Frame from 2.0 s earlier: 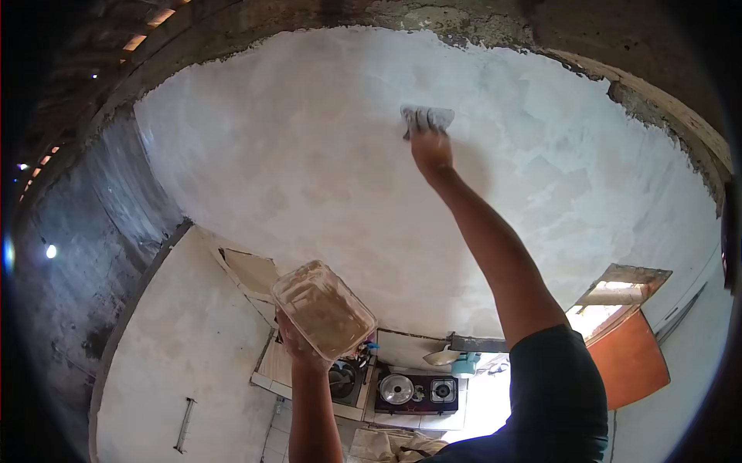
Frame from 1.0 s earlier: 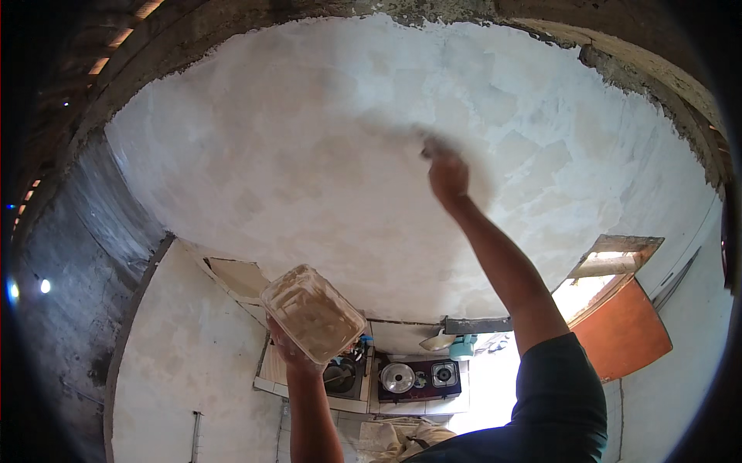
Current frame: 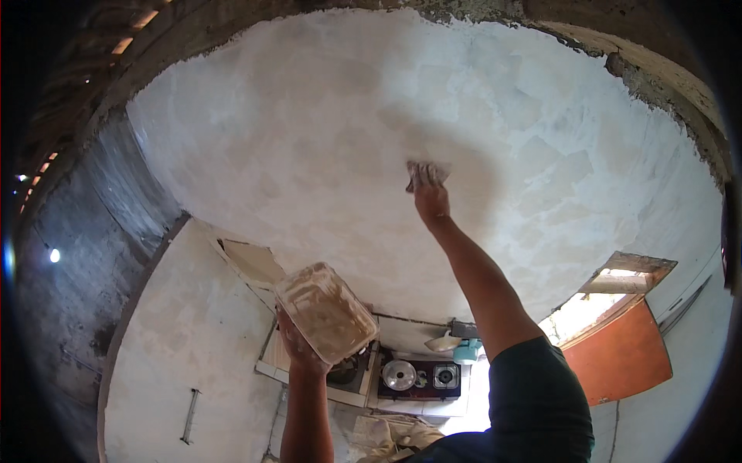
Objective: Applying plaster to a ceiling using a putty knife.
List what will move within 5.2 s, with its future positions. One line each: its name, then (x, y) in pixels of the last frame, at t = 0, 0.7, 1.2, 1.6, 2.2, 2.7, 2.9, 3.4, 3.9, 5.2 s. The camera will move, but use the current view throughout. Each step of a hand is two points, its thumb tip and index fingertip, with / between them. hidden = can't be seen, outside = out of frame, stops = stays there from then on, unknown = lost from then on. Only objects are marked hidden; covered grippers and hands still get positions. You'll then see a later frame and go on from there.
clear plastic plaster tub: (327, 313) (322, 319) (379, 330) (425, 335) (453, 343) (455, 344) (456, 345) (457, 342) (447, 341) (373, 344)
wide red putty knife: (427, 172) (428, 171) (464, 300) (506, 323) (481, 356) (483, 350) (480, 349) (462, 352) (472, 339) (474, 245)
left hand: (345, 320)/(313, 288) (337, 324)/(303, 298) (330, 322)/(363, 303) (380, 324)/(415, 313) (429, 338)/(450, 319) (429, 339)/(453, 321) (433, 338)/(455, 320) (458, 349)/(453, 318) (426, 332)/(447, 315) (338, 351)/(348, 329)
right hand: (417, 183)/(416, 166) (421, 183)/(418, 174) (479, 299)/(476, 294) (524, 322)/(524, 317) (495, 355)/(493, 352) (492, 353)/(493, 354) (491, 353)/(491, 354) (478, 353)/(477, 348) (489, 342)/(487, 335) (485, 237)/(482, 236)

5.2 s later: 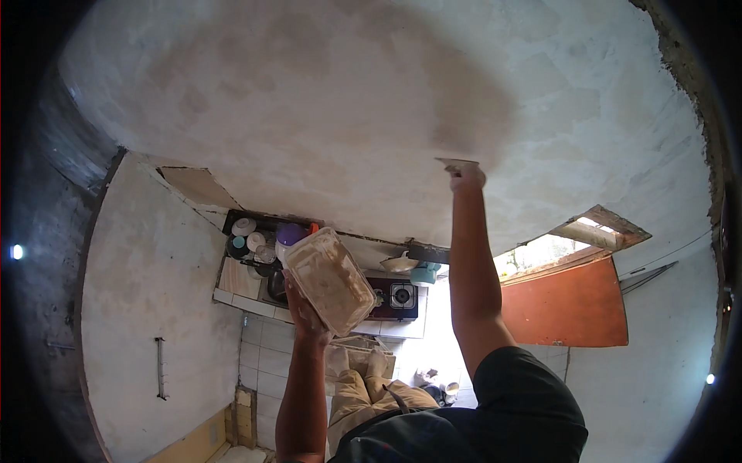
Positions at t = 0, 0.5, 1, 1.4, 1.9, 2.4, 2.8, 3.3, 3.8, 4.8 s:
clear plastic plaster tub: (329, 281) (321, 282) (321, 278) (311, 277) (302, 280) (319, 274) (308, 278) (313, 274) (316, 272) (328, 266)
wide red putty knife: (457, 164) (402, 126) (412, 173) (438, 123) (483, 104) (433, 153) (481, 111) (455, 124) (451, 140) (509, 111)
left hand: (286, 293)/(300, 260) (292, 294)/(292, 265) (286, 292)/(290, 264) (275, 295)/(279, 264) (265, 292)/(271, 266) (288, 288)/(291, 261) (285, 292)/(278, 264) (285, 287)/(283, 261) (321, 286)/(292, 254) (296, 268)/(307, 241)
right hand: (472, 157)/(468, 155) (403, 146)/(407, 126) (410, 177)/(406, 163) (429, 133)/(429, 111) (483, 130)/(488, 111) (436, 166)/(429, 142) (477, 125)/(483, 112) (456, 137)/(447, 110) (445, 150)/(443, 134) (505, 127)/(506, 104)

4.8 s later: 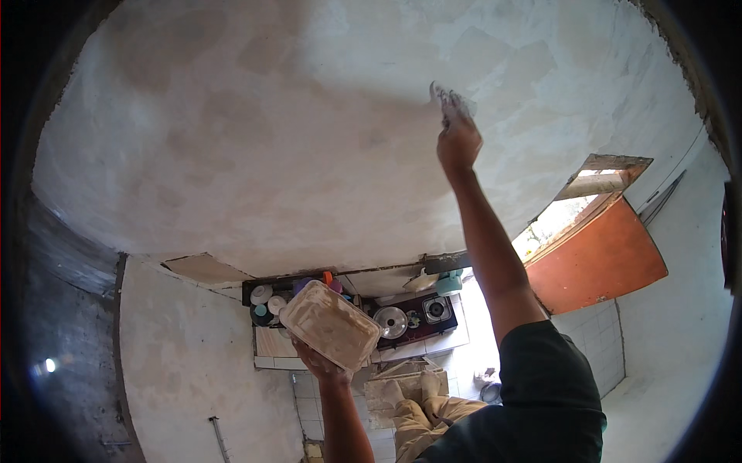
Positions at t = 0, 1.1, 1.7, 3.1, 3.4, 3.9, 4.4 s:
clear plastic plaster tub: (330, 325) (332, 315) (327, 317) (311, 338) (301, 345) (297, 348) (295, 348)
wide red putty knife: (451, 104) (439, 145) (372, 179) (364, 202) (338, 158) (335, 177) (354, 216)
left hand: (299, 339)/(304, 308) (355, 333)/(307, 313) (324, 332)/(293, 307) (278, 355)/(288, 331) (278, 369)/(279, 342) (274, 372)/(275, 344) (265, 370)/(270, 344)
right hand: (454, 122)/(445, 98) (441, 159)/(436, 135) (371, 192)/(359, 175) (367, 216)/(354, 201) (340, 172)/(327, 155) (337, 190)/(327, 176) (351, 225)/(348, 216)

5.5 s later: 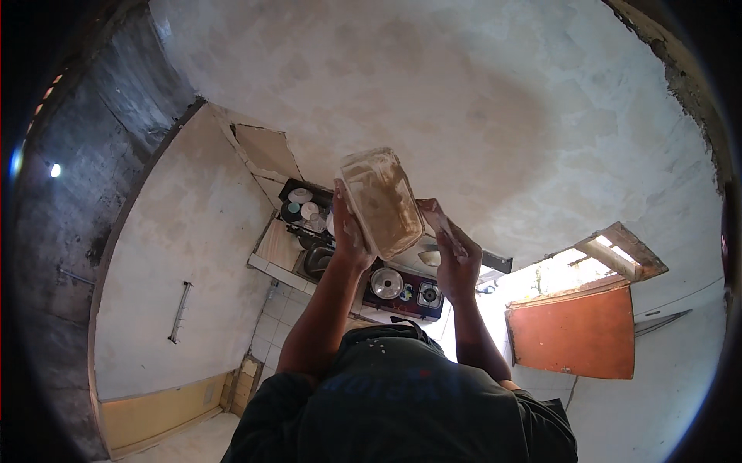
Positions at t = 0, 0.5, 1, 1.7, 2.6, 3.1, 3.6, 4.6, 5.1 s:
clear plastic plaster tub: (381, 203) (375, 206) (403, 204) (464, 238) (484, 254) (482, 254) (492, 248) (461, 222) (456, 217)
wide red putty knife: (434, 218) (433, 223) (454, 232) (507, 247) (489, 260) (519, 255) (513, 261) (547, 183) (553, 203)
left hand: (333, 193)/(369, 176) (324, 191)/(363, 171) (352, 196)/(398, 176) (429, 214)/(456, 206) (474, 221)/(492, 231) (474, 228)/(498, 234) (488, 227)/(495, 232) (442, 199)/(453, 200) (446, 210)/(440, 193)
right hand: (441, 233)/(443, 221) (439, 239)/(436, 220) (459, 244)/(458, 223) (509, 267)/(512, 252) (494, 262)/(492, 261) (532, 264)/(530, 256) (511, 270)/(510, 266) (536, 190)/(545, 186) (547, 207)/(546, 205)

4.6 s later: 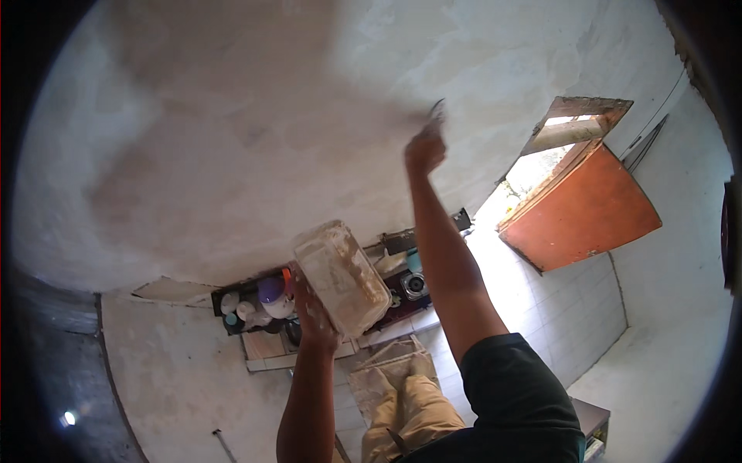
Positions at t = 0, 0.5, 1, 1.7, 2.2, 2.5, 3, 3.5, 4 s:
clear plastic plaster tub: (342, 279) (327, 285) (307, 283) (302, 289) (301, 289) (308, 286) (296, 291) (296, 295) (280, 294)
wide red putty knife: (435, 118) (460, 134) (365, 175) (372, 161) (360, 157) (450, 149) (348, 179) (393, 146) (439, 151)
left hand: (294, 278)/(318, 255) (300, 301)/(292, 265) (296, 309)/(268, 271) (283, 315)/(269, 273) (316, 308)/(272, 276) (313, 310)/(270, 273) (309, 316)/(263, 282) (316, 311)/(272, 284) (297, 310)/(256, 282)
right hand: (426, 137)/(435, 124) (456, 145)/(454, 142) (375, 184)/(366, 167) (388, 163)/(383, 148) (370, 166)/(376, 147) (448, 154)/(455, 144) (358, 191)/(341, 173) (390, 156)/(396, 145) (441, 156)/(437, 149)

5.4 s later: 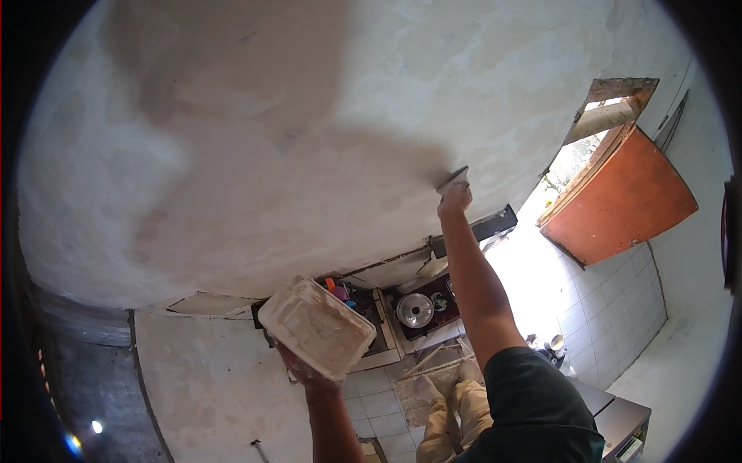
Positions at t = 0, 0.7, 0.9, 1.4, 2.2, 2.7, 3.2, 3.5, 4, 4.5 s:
clear plastic plaster tub: (317, 328) (288, 341) (279, 350) (278, 363) (270, 368) (318, 346) (463, 335) (473, 339) (482, 358) (503, 404)
wide red putty knife: (452, 181) (393, 138) (344, 203) (361, 168) (335, 219) (459, 327) (570, 341) (537, 348) (527, 340) (574, 318)
left hand: (350, 334)/(293, 313) (309, 342)/(264, 314) (315, 346)/(255, 334) (321, 363)/(257, 351) (243, 394)/(238, 354) (243, 347)/(286, 296) (386, 322)/(439, 265) (399, 326)/(457, 269) (399, 346)/(482, 276) (431, 442)/(506, 301)
right hand: (456, 179)/(453, 172) (397, 153)/(401, 134) (352, 212)/(344, 193) (369, 183)/(358, 158) (351, 229)/(339, 217) (512, 316)/(515, 308) (587, 352)/(584, 335) (568, 343)/(572, 332) (560, 330)/(553, 316) (614, 320)/(604, 298)

